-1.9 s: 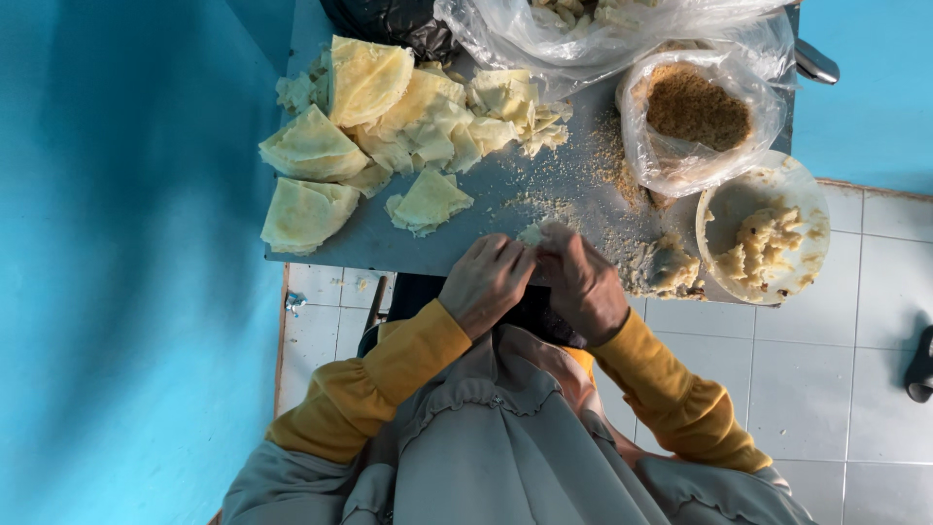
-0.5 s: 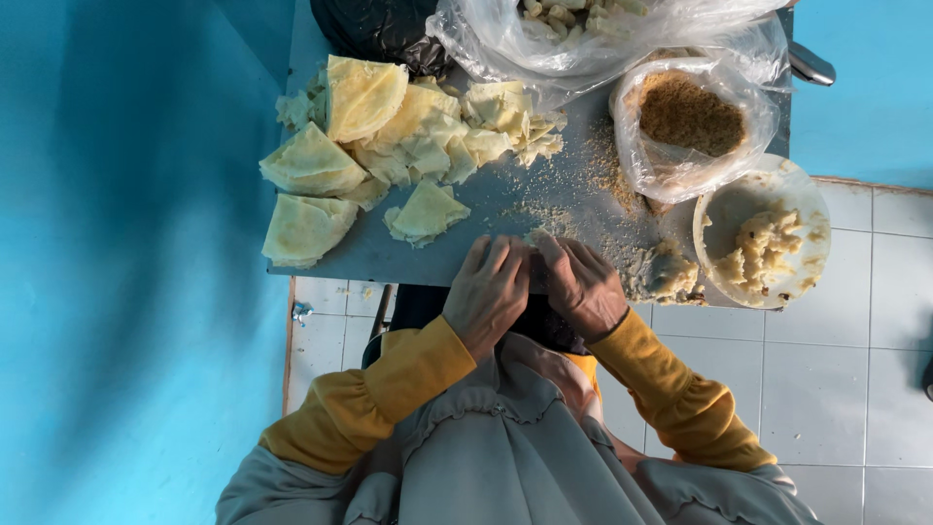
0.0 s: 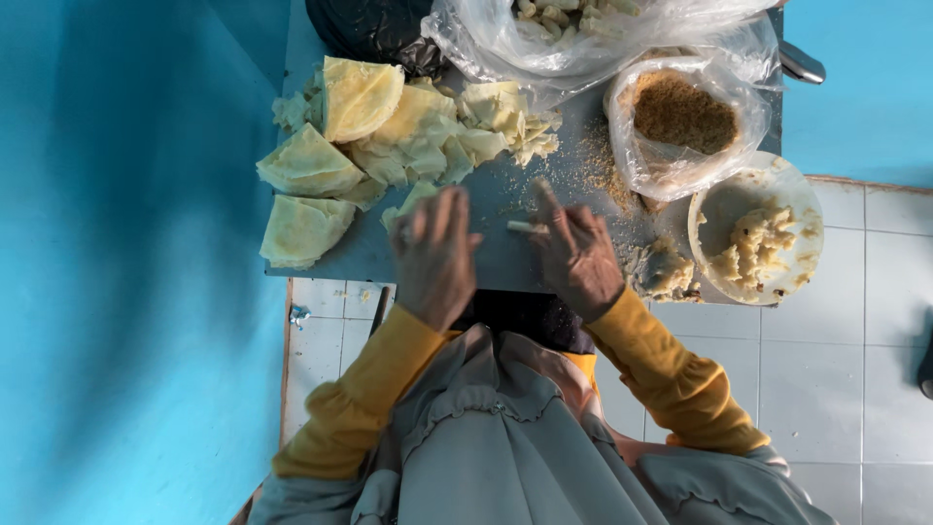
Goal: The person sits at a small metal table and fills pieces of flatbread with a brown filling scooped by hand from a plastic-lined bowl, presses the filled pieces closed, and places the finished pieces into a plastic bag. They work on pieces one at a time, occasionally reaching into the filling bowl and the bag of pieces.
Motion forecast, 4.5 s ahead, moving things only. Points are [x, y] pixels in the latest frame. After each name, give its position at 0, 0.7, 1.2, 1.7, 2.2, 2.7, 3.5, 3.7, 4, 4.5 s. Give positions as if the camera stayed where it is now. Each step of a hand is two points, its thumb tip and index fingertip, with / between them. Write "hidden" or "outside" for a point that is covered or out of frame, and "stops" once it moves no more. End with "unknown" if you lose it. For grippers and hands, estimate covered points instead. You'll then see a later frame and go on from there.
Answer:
triangular flatbread piece: hidden hidden [440, 189] [569, 204] [539, 255] [539, 255] [539, 255] [539, 264] [539, 264] [531, 261]
torn flatbread piece: hidden hidden hidden hidden [436, 202] [562, 215] [486, 178] stops
left hand: [475, 239]/[459, 192] [417, 227]/[410, 190] [416, 211]/[417, 186] [415, 220]/[416, 195] [417, 208]/[412, 195] [490, 234]/[488, 212] [503, 269]/[506, 252] [508, 292]/[509, 274] [509, 302]/[512, 277] [507, 302]/[526, 278]
right hand: [535, 236]/[545, 180] [447, 226]/[435, 187] [452, 205]/[456, 156] [575, 220]/[592, 173] [447, 209]/[459, 143] [580, 209]/[586, 157] [609, 268]/[609, 229] [681, 298]/[662, 257] [661, 322]/[652, 273] [581, 275]/[544, 246]

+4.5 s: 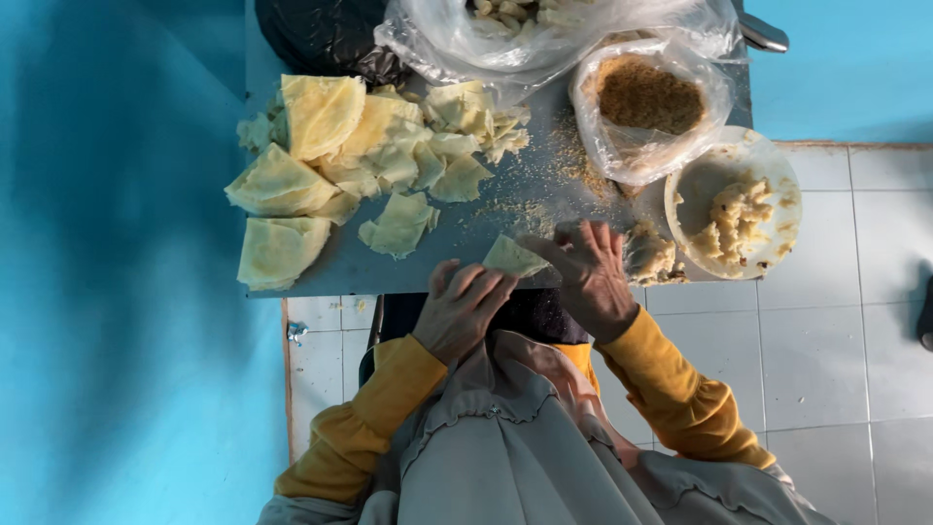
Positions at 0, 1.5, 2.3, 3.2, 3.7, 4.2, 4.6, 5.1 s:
left hand: [497, 300]/[513, 274] [487, 297]/[495, 279] [486, 296]/[486, 284] [497, 294]/[497, 271] [501, 299]/[506, 274] [506, 275]/[507, 263] stops
right hand: [568, 266]/[527, 240] [648, 157]/[619, 145] [614, 132]/[631, 111] [549, 260]/[548, 238] [551, 265]/[539, 246] [523, 261]/[515, 234] [521, 266]/[519, 246] [522, 270]/[521, 247]

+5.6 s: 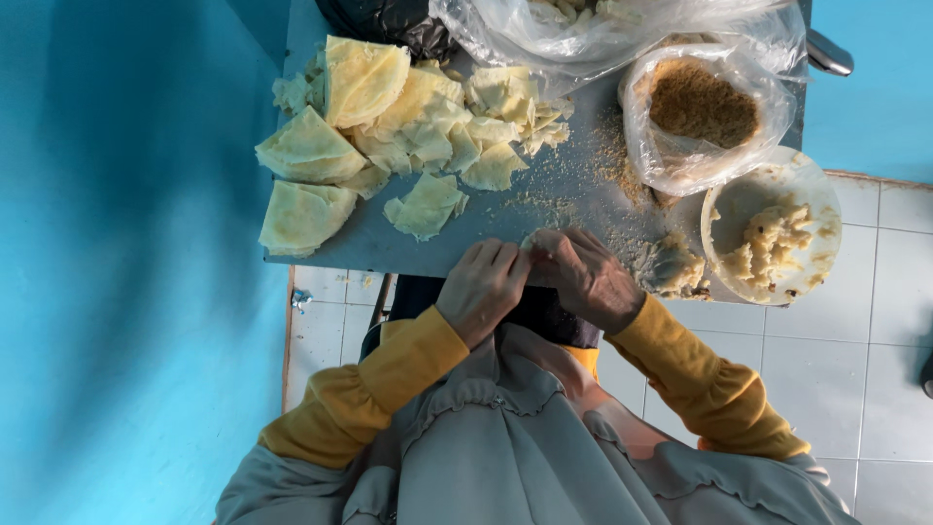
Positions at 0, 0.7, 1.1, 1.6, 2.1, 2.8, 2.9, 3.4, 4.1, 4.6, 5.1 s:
thin flatbread wedge: [426, 207] [426, 207] [433, 200] [444, 206] [525, 239] [531, 256] stops
left hand: [515, 272]/[519, 256] [540, 273]/[512, 217] [428, 216]/[409, 185] [434, 203]/[440, 179] [504, 239]/[496, 229] [509, 292]/[518, 269] [508, 291]/[517, 269] [515, 289]/[519, 271] stops
right hand: [543, 263]/[540, 235] [538, 280]/[540, 221] [612, 141]/[626, 88] [457, 199]/[453, 147] [544, 221]/[551, 163] [670, 321]/[654, 280] [663, 324]/[644, 285] [570, 264]/[538, 232] [693, 183]/[657, 167] [656, 123]/[676, 54] [565, 234]/[579, 217]

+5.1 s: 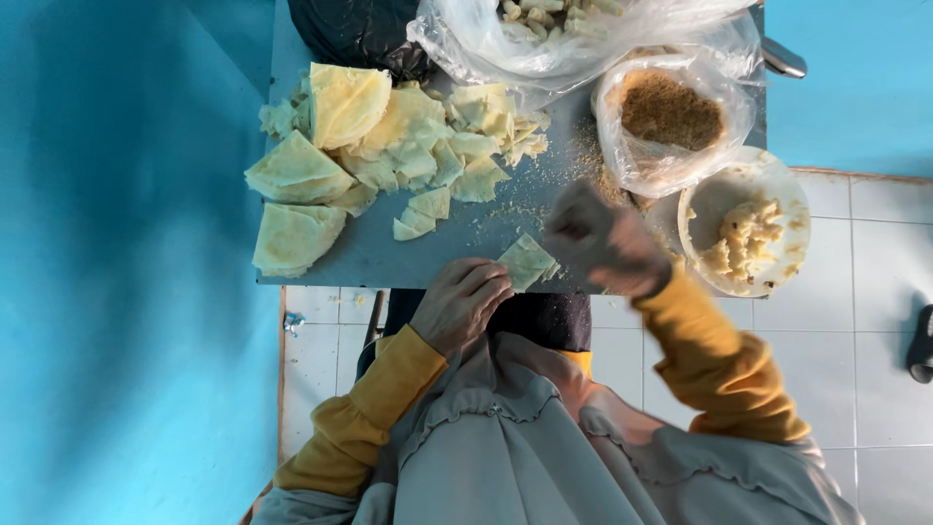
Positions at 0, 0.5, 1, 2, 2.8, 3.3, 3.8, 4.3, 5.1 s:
small folded flatbread piece: [418, 219] [418, 219] [418, 219] [418, 219] [418, 219] [418, 219] [418, 219] [418, 219] [441, 220]
left hand: [508, 295]/[507, 283] [503, 289]/[498, 279] [505, 300]/[514, 276] [513, 280]/[520, 263] [512, 269]/[517, 259] [515, 272]/[519, 256] [515, 271]/[515, 257] [525, 277]/[532, 234] [422, 214]/[420, 210]
right hand: [552, 240]/[563, 223] [561, 279]/[551, 262] [557, 270]/[552, 252] [545, 280]/[548, 245] [532, 269]/[536, 224] [533, 270]/[539, 234] [534, 263]/[541, 222] [535, 281]/[538, 237] [515, 199]/[527, 132]

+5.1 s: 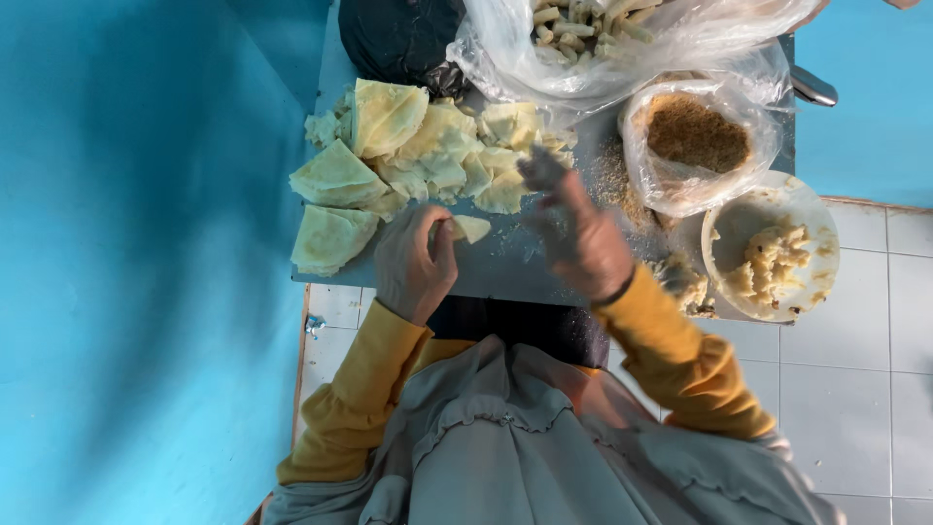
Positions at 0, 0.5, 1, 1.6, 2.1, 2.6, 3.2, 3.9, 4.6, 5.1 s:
small folded flatbread piece: [466, 229] [483, 227] [488, 234] [527, 246] [560, 244] [569, 262] [558, 264] [555, 261] [549, 264] [548, 264]
ragged flatbread scrap: hidden [553, 226] [511, 169] [511, 169] [511, 169] [511, 169] [511, 169] [511, 169] hidden hidden
left hand: [448, 223]/[446, 219] [477, 212]/[486, 210] [463, 205]/[488, 214] [515, 230]/[524, 236] [558, 274]/[548, 236] [542, 249]/[551, 254] [545, 256]/[556, 249] [526, 246]/[538, 241] [518, 306]/[531, 279] [523, 308]/[539, 276]
right hand: [539, 213]/[553, 148] [569, 211]/[574, 165] [543, 195]/[601, 142] [551, 238]/[565, 175] [589, 236]/[591, 181] [607, 249]/[596, 191] [587, 259]/[598, 201] [576, 272]/[586, 212] [664, 287]/[642, 251] [676, 322]/[654, 286]

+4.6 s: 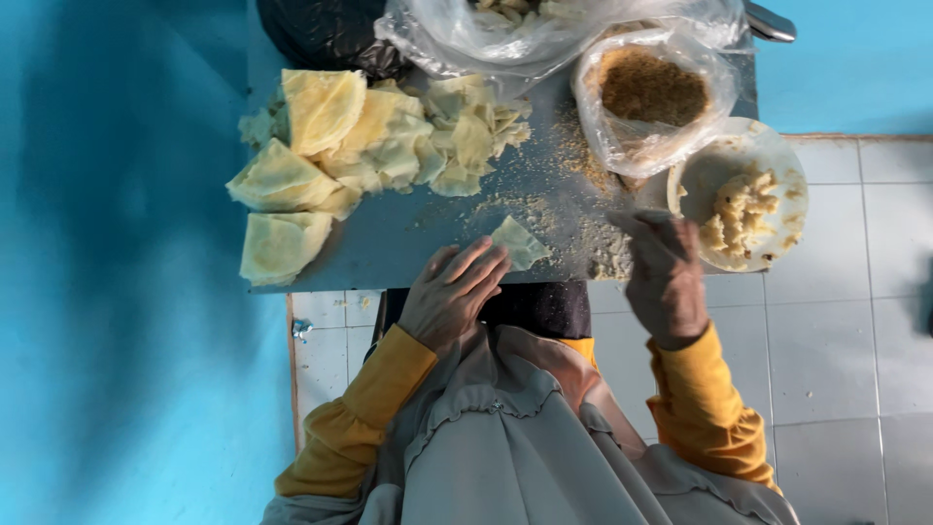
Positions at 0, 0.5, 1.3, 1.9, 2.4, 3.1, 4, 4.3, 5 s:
small thin flatbread scrap: hidden hidden hidden [490, 157] [514, 183] [530, 224] [525, 241] stops
left hand: [496, 288]/[506, 259] [503, 288]/[514, 255] [499, 296]/[521, 263] [500, 276]/[514, 248] [510, 196]/[514, 195] [446, 149]/[437, 115] [496, 288]/[508, 267] stops
right hand: [640, 251]/[613, 217] [657, 284]/[631, 250] [548, 244]/[541, 214] [511, 148]/[507, 111] [539, 171]/[530, 125] [537, 226]/[526, 170] [573, 213]/[582, 149] [648, 93]/[654, 42] [561, 197]/[574, 154]

